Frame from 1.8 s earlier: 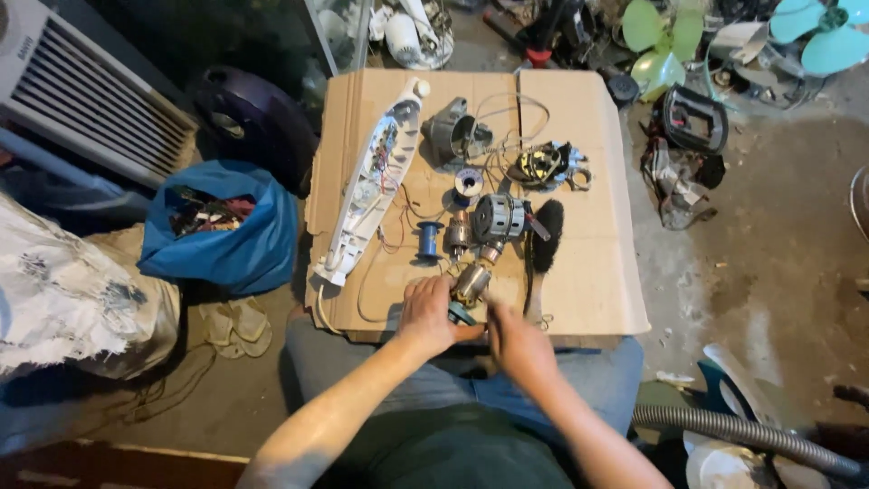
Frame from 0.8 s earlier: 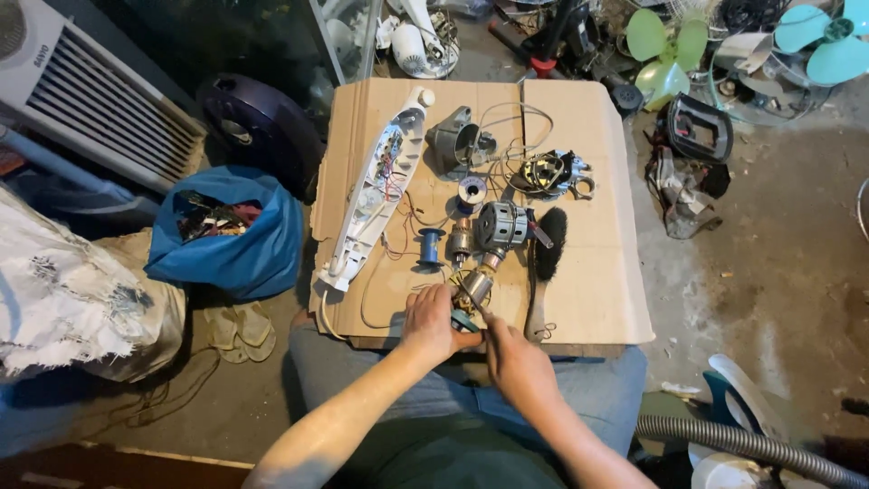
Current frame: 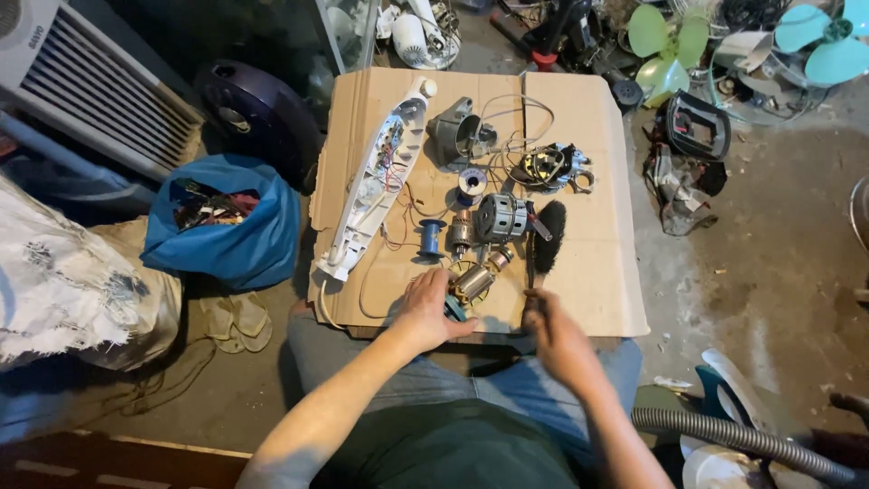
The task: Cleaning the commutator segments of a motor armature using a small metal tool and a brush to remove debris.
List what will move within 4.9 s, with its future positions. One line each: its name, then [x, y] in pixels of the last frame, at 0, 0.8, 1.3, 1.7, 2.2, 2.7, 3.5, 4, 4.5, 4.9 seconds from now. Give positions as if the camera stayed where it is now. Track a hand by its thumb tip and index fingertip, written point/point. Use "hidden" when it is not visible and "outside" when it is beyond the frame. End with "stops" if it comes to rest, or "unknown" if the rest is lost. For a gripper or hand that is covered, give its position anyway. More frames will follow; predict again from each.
thin metal file: [531, 269] [519, 278] [486, 256] [488, 253] [485, 249] [479, 244] stops
left hand: [473, 324]/[454, 278] [458, 280]/[465, 262] [463, 253]/[468, 245] [464, 256]/[466, 249] [460, 261]/[464, 243] [462, 258]/[466, 248] stops
right hand: [533, 317]/[531, 293] [530, 268]/[542, 283] [496, 260]/[509, 269] [498, 253]/[509, 258] [495, 249]/[507, 258] [491, 260]/[502, 262] [492, 250]/[505, 257] [492, 254]/[503, 256] [492, 259]/[500, 259] [493, 251]/[506, 251]

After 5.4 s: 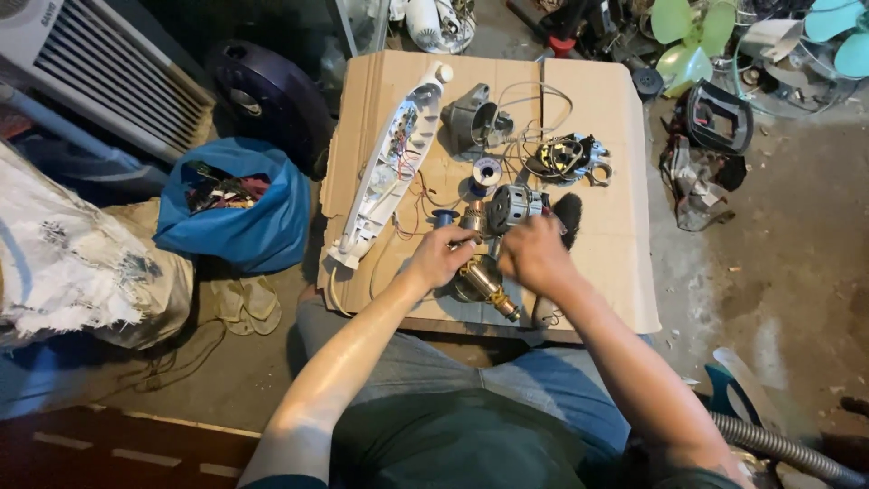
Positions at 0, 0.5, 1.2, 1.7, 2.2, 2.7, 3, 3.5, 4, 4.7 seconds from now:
right hand: [502, 257]/[512, 252] [497, 266]/[511, 262] [511, 253]/[522, 251] [505, 243]/[516, 244] [492, 243]/[507, 242] [493, 259]/[505, 252] [489, 272]/[504, 266] [492, 260]/[506, 255] [492, 250]/[504, 246] [492, 245]/[500, 241]

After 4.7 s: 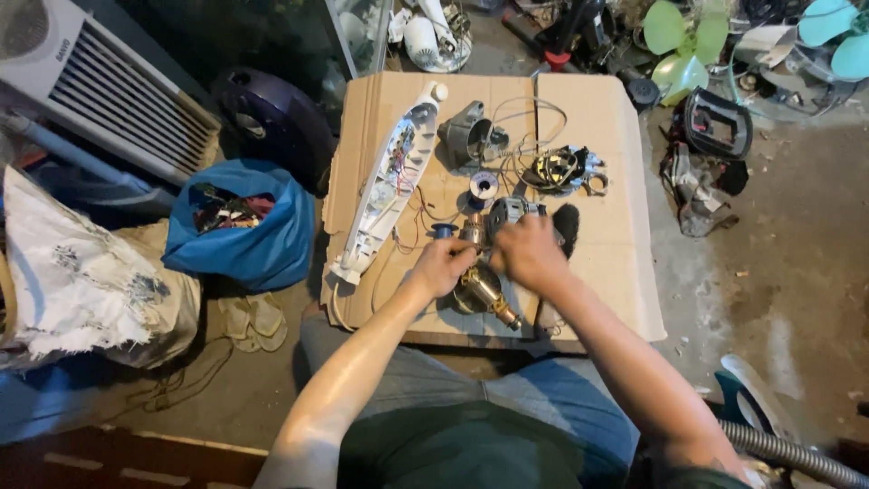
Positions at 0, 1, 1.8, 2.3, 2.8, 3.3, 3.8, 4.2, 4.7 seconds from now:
thin metal file: [486, 247] [503, 249] [559, 249] [515, 274] [506, 280] [502, 279] [500, 300] [503, 300] [496, 286]
left hand: [473, 254]/[475, 249] [465, 251]/[471, 247] [479, 315]/[460, 255] [496, 339]/[464, 294] [506, 339]/[477, 272] [507, 328]/[482, 273] [506, 328]/[476, 279] stops
right hand: [495, 254]/[503, 251] [525, 232]/[537, 235] [526, 280]/[545, 276] [529, 280]/[536, 287] [526, 297]/[524, 297] [516, 293]/[529, 306] [509, 316]/[524, 325] [516, 314]/[530, 321] [510, 303]/[525, 313]

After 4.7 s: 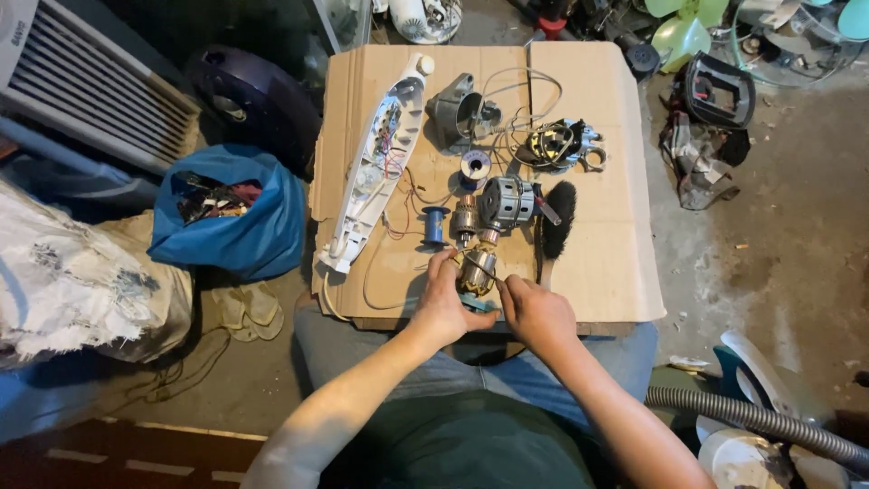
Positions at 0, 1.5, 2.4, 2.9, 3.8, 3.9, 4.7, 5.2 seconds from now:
thin metal file: [486, 273] [490, 285] [485, 275] [488, 289] [486, 290] [483, 298] [486, 278] [490, 262]
right hand: [501, 291]/[516, 300] [502, 307]/[515, 321] [498, 296]/[514, 315] [499, 309]/[512, 324] [497, 305]/[512, 320] [499, 319]/[514, 332] [497, 294]/[512, 309] [499, 281]/[516, 299]

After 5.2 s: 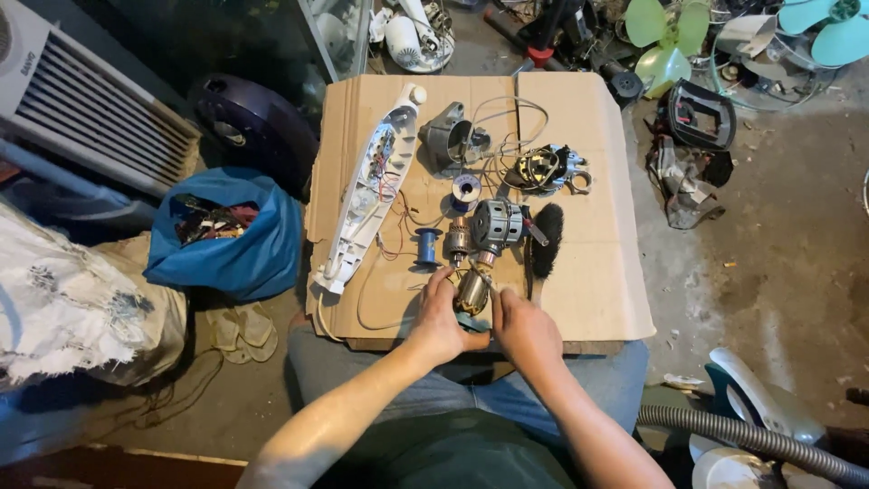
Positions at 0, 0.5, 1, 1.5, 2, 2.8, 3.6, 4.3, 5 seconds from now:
thin metal file: [485, 281] [482, 311] [481, 302] [488, 281] [493, 271] [493, 278] [483, 270] [521, 258] [499, 291]
left hand: [491, 340]/[458, 291] [491, 340]/[458, 295] [488, 339]/[457, 296] [488, 339]/[456, 297] [490, 339]/[458, 297] [491, 337]/[457, 294] [491, 338]/[457, 295] [492, 337]/[458, 293] [495, 341]/[469, 273]
right hand: [494, 299]/[510, 317] [498, 332]/[510, 341] [494, 321]/[511, 330] [507, 265]/[522, 274] [505, 267]/[512, 270] [503, 273]/[512, 276] [498, 259]/[505, 248] [537, 261]/[537, 266] [514, 317]/[504, 300]

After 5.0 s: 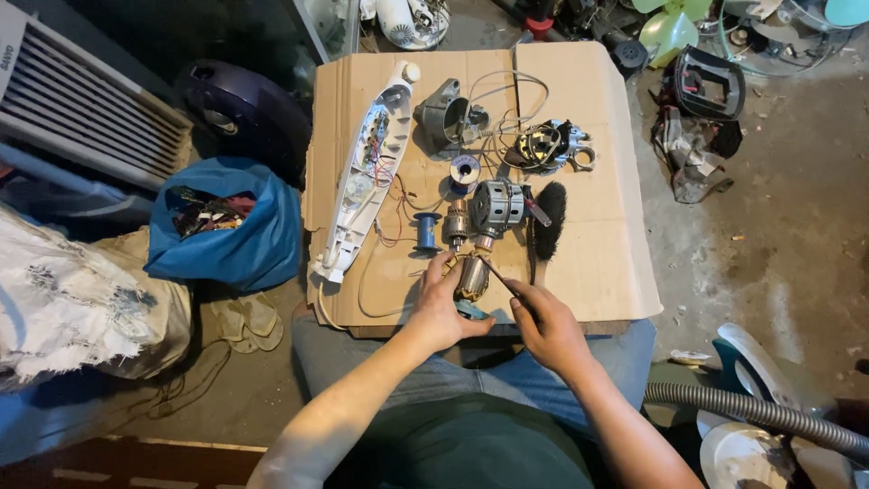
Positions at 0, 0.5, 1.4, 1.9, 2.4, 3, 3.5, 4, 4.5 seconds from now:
thin metal file: [498, 276] [483, 278] [479, 274] [476, 257] [483, 275] [480, 260] [480, 271] [476, 284] [476, 275]
right hand: [514, 302]/[504, 285] [505, 320]/[496, 292] [495, 307]/[489, 296] [494, 291]/[487, 280] [493, 306]/[488, 293] [496, 295]/[490, 284] [494, 301]/[488, 291] [494, 320]/[487, 310] [494, 307]/[486, 299]

